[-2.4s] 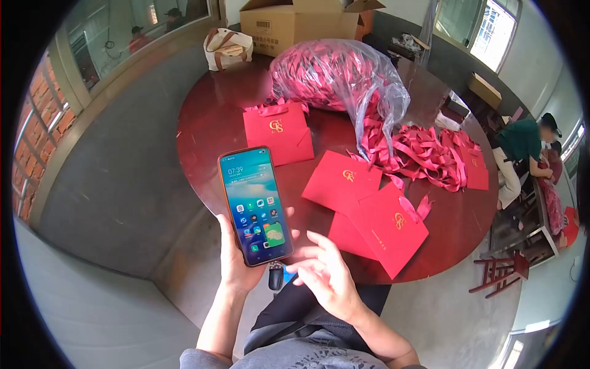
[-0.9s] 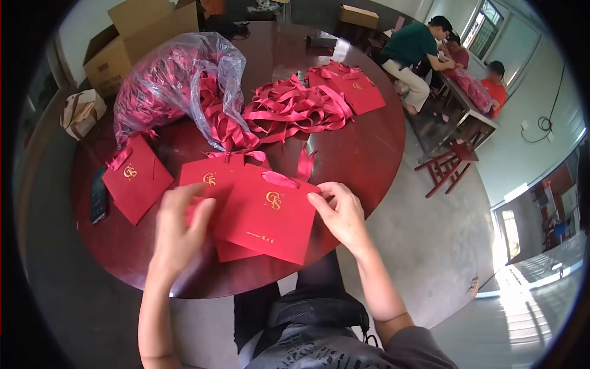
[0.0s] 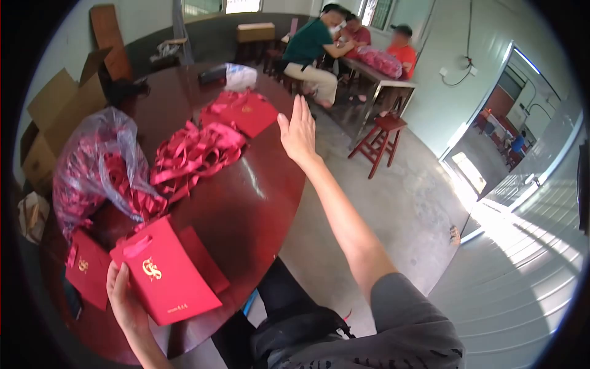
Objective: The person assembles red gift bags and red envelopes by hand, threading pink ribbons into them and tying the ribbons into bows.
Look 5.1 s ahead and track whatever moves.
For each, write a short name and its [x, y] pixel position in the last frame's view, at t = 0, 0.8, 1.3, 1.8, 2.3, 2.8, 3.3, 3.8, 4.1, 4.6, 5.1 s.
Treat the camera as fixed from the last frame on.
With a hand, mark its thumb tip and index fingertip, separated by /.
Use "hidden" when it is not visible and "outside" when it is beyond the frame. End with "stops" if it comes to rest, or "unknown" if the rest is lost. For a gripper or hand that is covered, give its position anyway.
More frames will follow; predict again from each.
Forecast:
red gift bag with ribbon handles: [168, 272] [192, 285] [196, 295] [180, 308] outside [90, 278] [99, 279] stops
left hand: [126, 267]/[128, 256] [145, 277]/[145, 265] [158, 279]/[154, 270] [170, 297]/[166, 283] [186, 347]/[188, 334] [54, 279]/[49, 268] [96, 285]/[78, 275] unknown
right hand: [277, 117]/[297, 99] [188, 257]/[180, 241] [190, 271]/[187, 261] [200, 272]/[189, 266] [204, 313]/[197, 311] [241, 262]/[232, 246] [253, 269]/[235, 263] [251, 271]/[234, 263] [251, 270]/[233, 262] [234, 134]/[240, 129] [240, 142]/[244, 149]

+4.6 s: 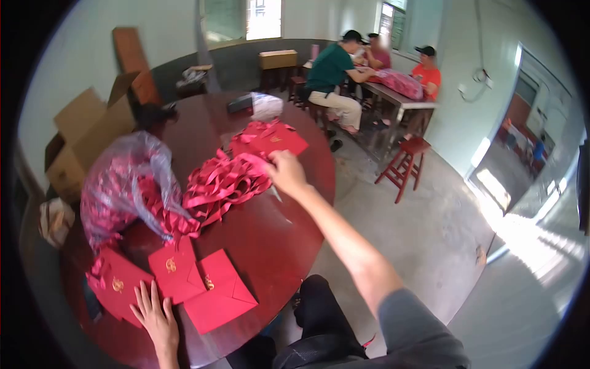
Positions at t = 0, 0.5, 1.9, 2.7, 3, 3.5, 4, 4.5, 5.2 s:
red gift bag with ribbon handles: [123, 288] [123, 288] [146, 295] [184, 294] [212, 353] [192, 366] [119, 289] [120, 288] [119, 293]
pink satin ribbon: hidden hidden [208, 237] [208, 237] [208, 237] [208, 237] [233, 221] [214, 229] [255, 242]
left hand: [164, 302]/[150, 284] [166, 300]/[153, 282] [119, 310]/[108, 303] [151, 292]/[145, 275] outside/[205, 363] outside [94, 276]/[89, 272] [102, 283]/[83, 277] [145, 295]/[131, 271]
right hand: [265, 165]/[271, 159] [271, 172]/[275, 178] [209, 231]/[203, 214] [203, 275]/[204, 272] [238, 359]/[216, 350] [214, 368]/[194, 357] [217, 246]/[212, 242] [214, 232]/[213, 230] [240, 204]/[236, 203]

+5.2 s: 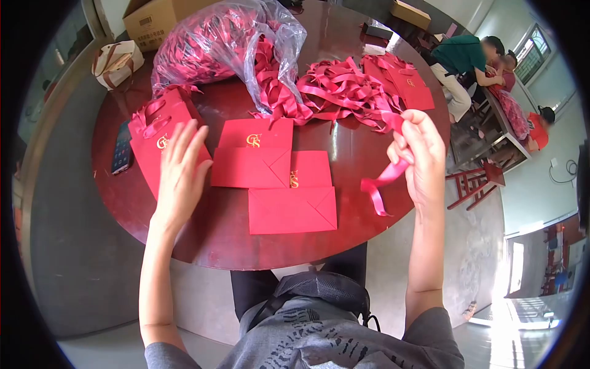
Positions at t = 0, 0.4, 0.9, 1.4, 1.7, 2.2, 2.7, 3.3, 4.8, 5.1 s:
red gift bag with folded bottom: [253, 153] [258, 152] [261, 131] [305, 174] [343, 168] [361, 184] [350, 193] [320, 194] [347, 183] [356, 176]
pink satin ribbon: [395, 169] [379, 195] [362, 209] [382, 207] [416, 197] [422, 202] [408, 185] [393, 182] [384, 210] [386, 213]
left hand: [205, 162]/[204, 128] [250, 175]/[257, 140] [250, 173]/[253, 147] [297, 216]/[312, 201] [316, 221]/[339, 196] [342, 160]/[356, 138] [343, 170]/[343, 156] [316, 164]/[322, 157] [343, 176]/[342, 163] [356, 177]/[354, 169]
right hand: [407, 122]/[401, 119] [381, 167]/[380, 161] [317, 205]/[324, 192] [363, 181]/[354, 177] [401, 165]/[408, 182] [407, 168]/[412, 188] [390, 166]/[387, 181] [401, 179]/[404, 152] [368, 189]/[379, 192] [374, 192]/[386, 193]

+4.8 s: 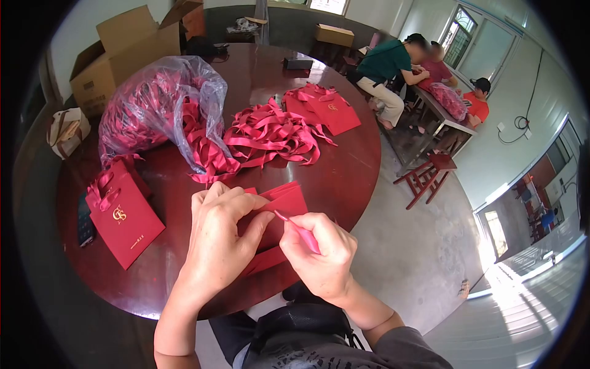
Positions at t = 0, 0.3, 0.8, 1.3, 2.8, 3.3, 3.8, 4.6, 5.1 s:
red gift bag with folded bottom: [275, 221] [287, 214] [295, 210] [281, 221] [251, 242] [247, 242] [247, 242] [244, 230] [232, 229]
pink satin ribbon: [307, 238] [308, 240] [309, 241] [307, 224] [292, 223] [273, 209] [275, 230] [271, 231] [240, 206]
left hand: [265, 218]/[260, 207] [274, 217]/[270, 211] [279, 222]/[284, 213] [263, 218]/[277, 192] [264, 200]/[265, 192] [240, 143]/[238, 137] [235, 214]/[222, 194] [215, 219]/[215, 205] [220, 233]/[205, 214]
right hand: [289, 224]/[297, 224] [294, 225]/[303, 224] [291, 225]/[304, 226] [288, 216]/[294, 213] [291, 213]/[291, 204] [290, 209]/[290, 209] [284, 202]/[282, 201] [292, 286]/[277, 284] [246, 219]/[239, 220]

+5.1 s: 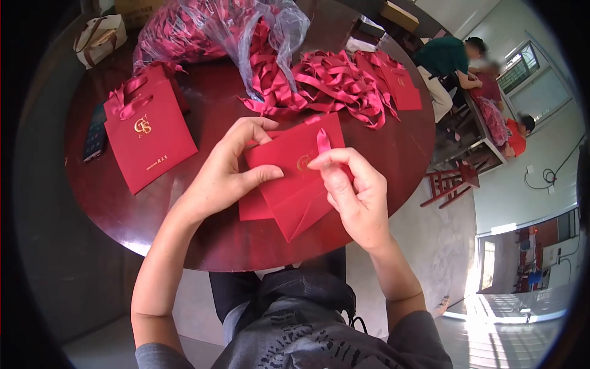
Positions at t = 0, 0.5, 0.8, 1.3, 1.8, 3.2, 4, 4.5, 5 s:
red gift bag with folded bottom: [297, 173] [292, 180] [295, 179] [294, 180] [290, 182] [300, 188] [313, 201] [309, 215] [272, 221]
pink satin ribbon: [324, 148] [325, 155] [336, 155] [340, 158] [337, 159] [322, 178] [316, 191] [292, 174] [271, 159]
left hand: [280, 174]/[268, 146] [276, 171]/[281, 151] [275, 171]/[283, 149] [277, 174]/[284, 151] [277, 180]/[290, 156] [280, 189]/[299, 158] [295, 172]/[298, 165] [271, 118]/[266, 122] [253, 91]/[248, 96]
right hand: [329, 166]/[315, 165] [297, 176]/[300, 178] [295, 176]/[298, 178] [301, 175]/[304, 181] [299, 175]/[308, 185] [309, 170]/[325, 138] [322, 188]/[327, 173] [321, 195]/[321, 185] [311, 206]/[314, 190]

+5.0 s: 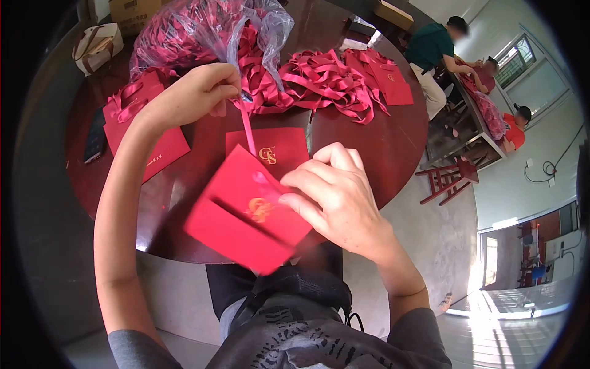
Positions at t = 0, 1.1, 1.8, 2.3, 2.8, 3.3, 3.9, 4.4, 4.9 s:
red gift bag with folded bottom: [254, 210] [221, 197] [263, 215] [312, 226] [315, 232] [283, 252] [216, 243] [206, 236] [215, 238]
pink satin ribbon: [253, 152] [218, 161] [302, 186] [302, 162] [348, 145] [301, 157] [222, 156] [195, 155] [206, 152]
left hand: [236, 91]/[232, 96] [211, 166]/[206, 144] [235, 200]/[224, 178] [297, 224]/[285, 127] [305, 225]/[284, 130] [280, 229]/[275, 204] [200, 208]/[192, 192] [182, 202]/[176, 194] [190, 205]/[182, 193]
right hand: [291, 195]/[293, 179] [272, 177]/[283, 167] [309, 153]/[291, 146] [340, 125]/[309, 161] [371, 96]/[332, 122] [324, 96]/[306, 119] [228, 107]/[230, 123] [196, 115]/[202, 125] [203, 111]/[211, 129]

